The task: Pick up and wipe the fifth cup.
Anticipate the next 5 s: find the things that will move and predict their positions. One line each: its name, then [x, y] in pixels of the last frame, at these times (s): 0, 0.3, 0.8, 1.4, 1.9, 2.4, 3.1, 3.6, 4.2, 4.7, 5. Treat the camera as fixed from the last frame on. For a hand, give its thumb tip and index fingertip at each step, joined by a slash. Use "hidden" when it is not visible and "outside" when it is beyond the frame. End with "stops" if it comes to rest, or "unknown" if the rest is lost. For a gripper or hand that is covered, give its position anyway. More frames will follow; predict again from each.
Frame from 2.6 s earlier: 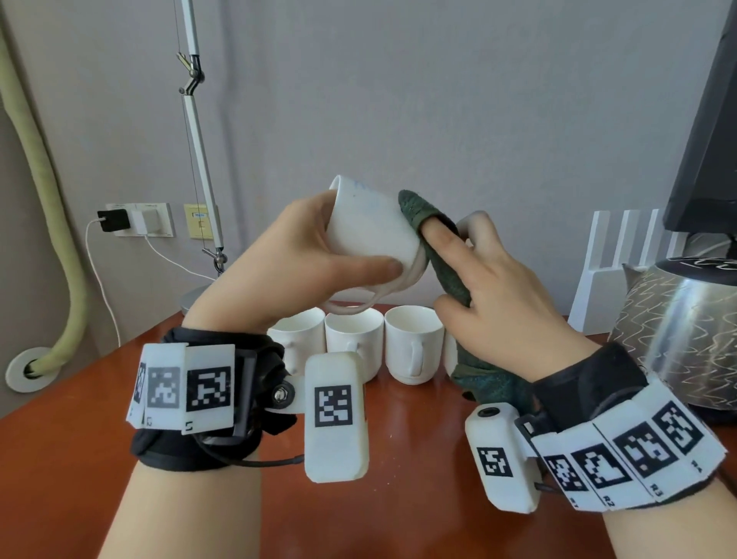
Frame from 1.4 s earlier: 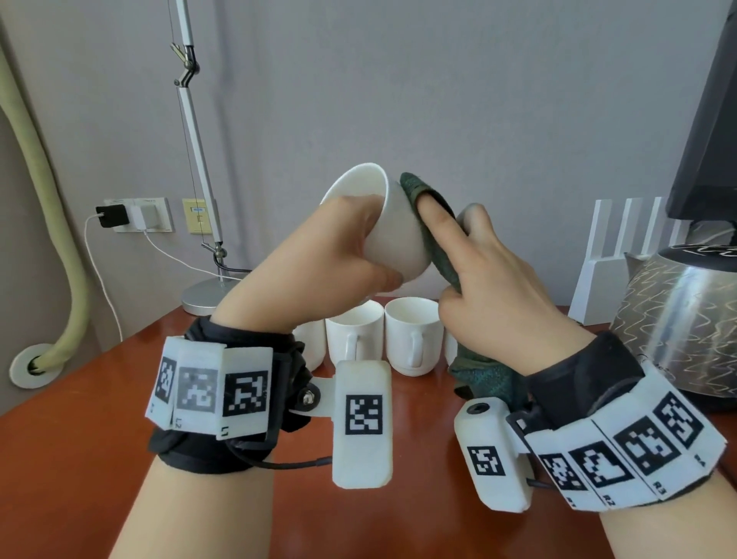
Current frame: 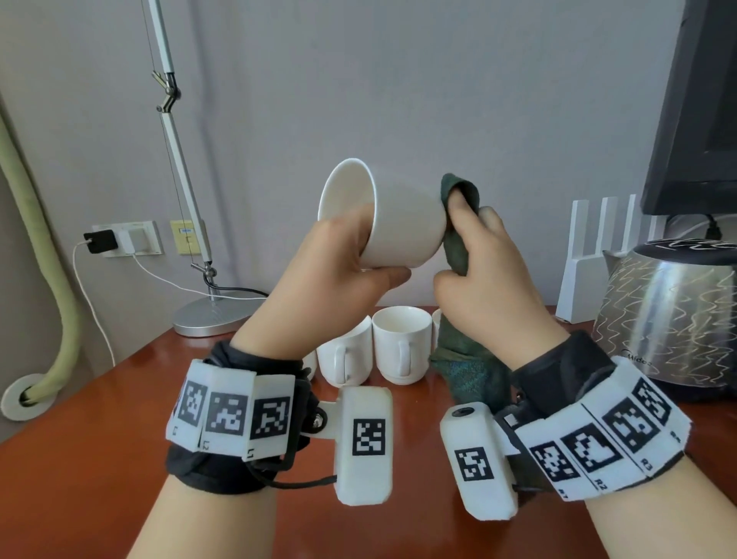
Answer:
white ceramic cup: [386, 216] [396, 224] [399, 224] [357, 219] [345, 206] [344, 197] [343, 212] [347, 206] [357, 251] [352, 258] [344, 242]
dark green cloth: [465, 340] [460, 342] [465, 320] [448, 346] [434, 353] [434, 352] [440, 359] [426, 362] [436, 359] stops
left hand: [401, 270]/[411, 237] [407, 283]/[414, 256] [406, 254]/[419, 210] [391, 258]/[397, 222] [388, 247]/[385, 208] [382, 242]/[379, 195] [373, 265]/[375, 226] [374, 261]/[376, 224] [379, 288]/[383, 256] [378, 297]/[375, 264] [372, 291]/[365, 257]
right hand: [443, 272]/[438, 187] [404, 231]/[433, 178] [387, 276]/[457, 139] [433, 281]/[384, 207] [422, 286]/[378, 197] [422, 288]/[394, 189] [430, 292]/[389, 212] [417, 284]/[388, 188] [424, 286]/[360, 218] [419, 284]/[349, 226] [426, 290]/[360, 222]

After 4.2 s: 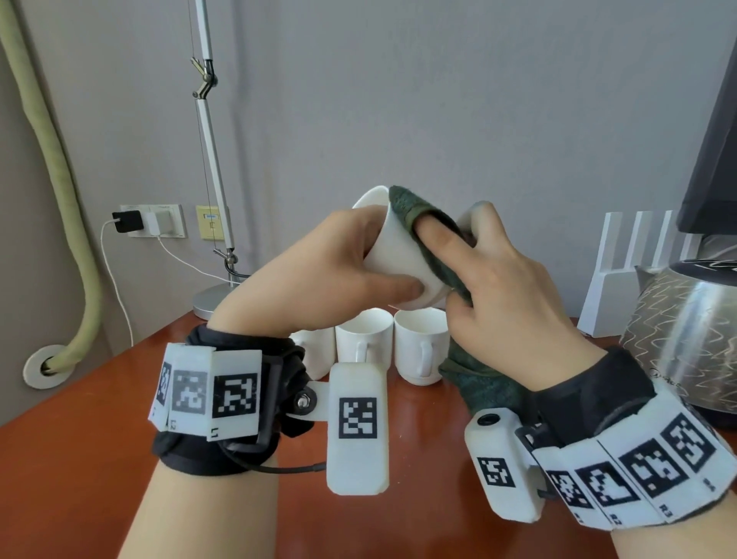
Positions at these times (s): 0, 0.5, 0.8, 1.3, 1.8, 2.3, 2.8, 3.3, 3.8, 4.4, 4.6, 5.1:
white ceramic cup: [397, 248] [392, 255] [386, 238] [400, 245] [425, 225] [441, 215] [428, 211] [412, 194] [414, 196] [427, 209] [427, 214] [414, 215]
dark green cloth: [470, 363] [468, 371] [470, 369] [471, 369] [486, 343] [497, 336] [499, 335] [481, 345] [482, 348] [491, 350] [482, 360] [472, 365]
left hand: [416, 287]/[423, 255] [416, 295]/[413, 263] [410, 289]/[405, 255] [405, 299]/[418, 265] [427, 278]/[430, 198] [429, 246]/[436, 196] [420, 247]/[432, 195] [427, 255]/[438, 197] [422, 256]/[442, 204] [421, 271]/[446, 217] [415, 275]/[450, 221] [411, 271]/[441, 220]
right hand: [461, 289]/[403, 215] [457, 286]/[391, 222] [463, 293]/[402, 219] [463, 292]/[417, 204] [459, 225]/[477, 175] [423, 271]/[493, 150] [419, 276]/[487, 142] [470, 270]/[452, 161] [467, 272]/[468, 155] [468, 276]/[470, 166] [456, 278]/[462, 174] [449, 291]/[460, 174]

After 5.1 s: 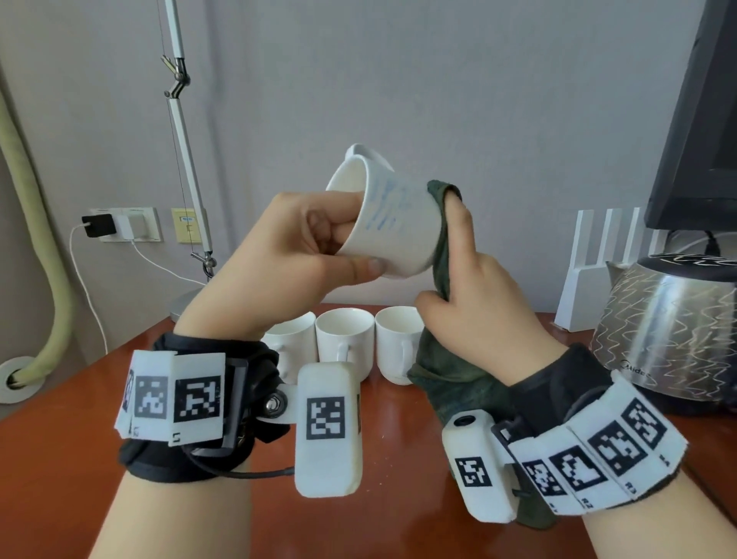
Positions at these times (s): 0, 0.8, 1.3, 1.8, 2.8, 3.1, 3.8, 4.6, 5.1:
white ceramic cup: [387, 216] [409, 212] [402, 225] [367, 219] [387, 231] [375, 229] [395, 230] [376, 217] [378, 218]
dark green cloth: [449, 363] [451, 346] [456, 343] [431, 362] [418, 381] [427, 372] [424, 378] [438, 374] [448, 373]
left hand: [385, 271]/[413, 220] [402, 281]/[421, 211] [342, 164]/[386, 175] [317, 164]/[358, 171] [339, 182]/[380, 199] [326, 183]/[371, 192] [339, 196]/[388, 201] [333, 196]/[343, 169] [344, 230]/[365, 200]
right hand: [426, 290]/[433, 174] [402, 261]/[453, 173] [393, 278]/[451, 162] [405, 283]/[385, 192] [389, 306]/[361, 206] [413, 299]/[386, 205] [403, 304]/[377, 207] [422, 305]/[403, 227] [431, 299]/[415, 228]

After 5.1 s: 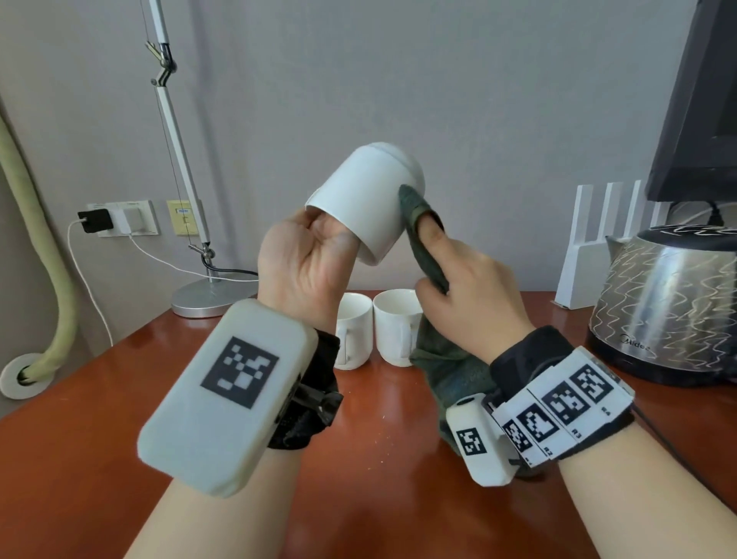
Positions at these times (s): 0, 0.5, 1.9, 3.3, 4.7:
white ceramic cup: [368, 198] [372, 194] [400, 290] [572, 331] [527, 331]
dark green cloth: [444, 352] [442, 356] [479, 347] [592, 432] [550, 405]
left hand: [335, 212]/[355, 180] [339, 246]/[368, 227] [430, 301]/[416, 282] [542, 333]/[519, 311] [479, 324]/[497, 333]
right hand: [425, 279]/[407, 208] [423, 281]/[404, 223] [433, 238]/[437, 261] [593, 330]/[580, 343] [549, 326]/[542, 329]

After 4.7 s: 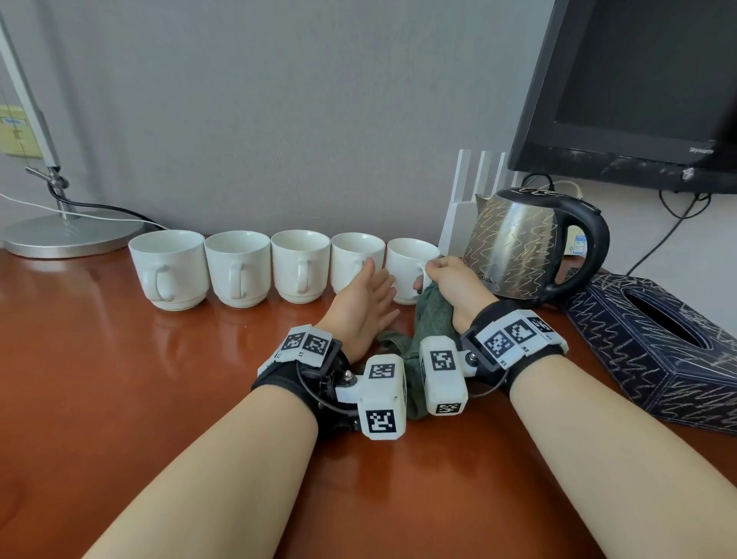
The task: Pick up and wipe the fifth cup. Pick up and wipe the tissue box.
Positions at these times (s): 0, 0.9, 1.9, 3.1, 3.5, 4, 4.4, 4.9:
dark green cloth: [424, 328] [432, 343] [626, 330] outside outside outside outside outside
dark patterned tissue box: [659, 346] [659, 346] [659, 346] [659, 346] [659, 346] [695, 356] [700, 362] [670, 403]
left hand: [370, 259]/[386, 270] [386, 273]/[398, 280] [627, 162]/[656, 165] outside outside outside/[703, 340] outside/[710, 367] outside/[687, 397]
right hand: [427, 264]/[422, 267] [460, 258]/[453, 258] [723, 228]/[722, 213] outside outside outside outside outside

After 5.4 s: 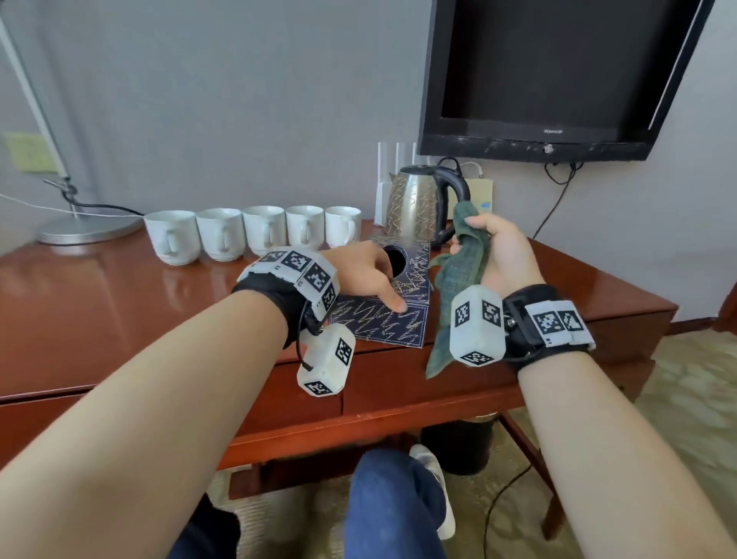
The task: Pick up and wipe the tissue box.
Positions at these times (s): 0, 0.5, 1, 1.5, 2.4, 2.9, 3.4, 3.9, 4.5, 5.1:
dark green cloth: [458, 277] [378, 274] [367, 277] [386, 303] [384, 320] [349, 407] [328, 401] [324, 420] [328, 423] [320, 431]
dark patterned tissue box: [389, 293] [322, 296] [309, 288] [308, 288] [299, 296] stops
left hand: [409, 304]/[390, 280] [329, 310]/[293, 298] [322, 305]/[276, 280] [323, 303]/[291, 290] [333, 319]/[287, 305] [280, 276]/[257, 309] [308, 285]/[277, 313] [315, 305]/[297, 293] [314, 306]/[292, 305] [314, 306]/[297, 293]
right hand: [463, 223]/[457, 218] [372, 227]/[363, 210] [346, 240]/[342, 217] [374, 261]/[369, 232] [369, 267]/[378, 220] [360, 331]/[354, 304] [329, 360]/[331, 316] [338, 371]/[332, 326] [350, 372]/[353, 323] [335, 382]/[347, 336]

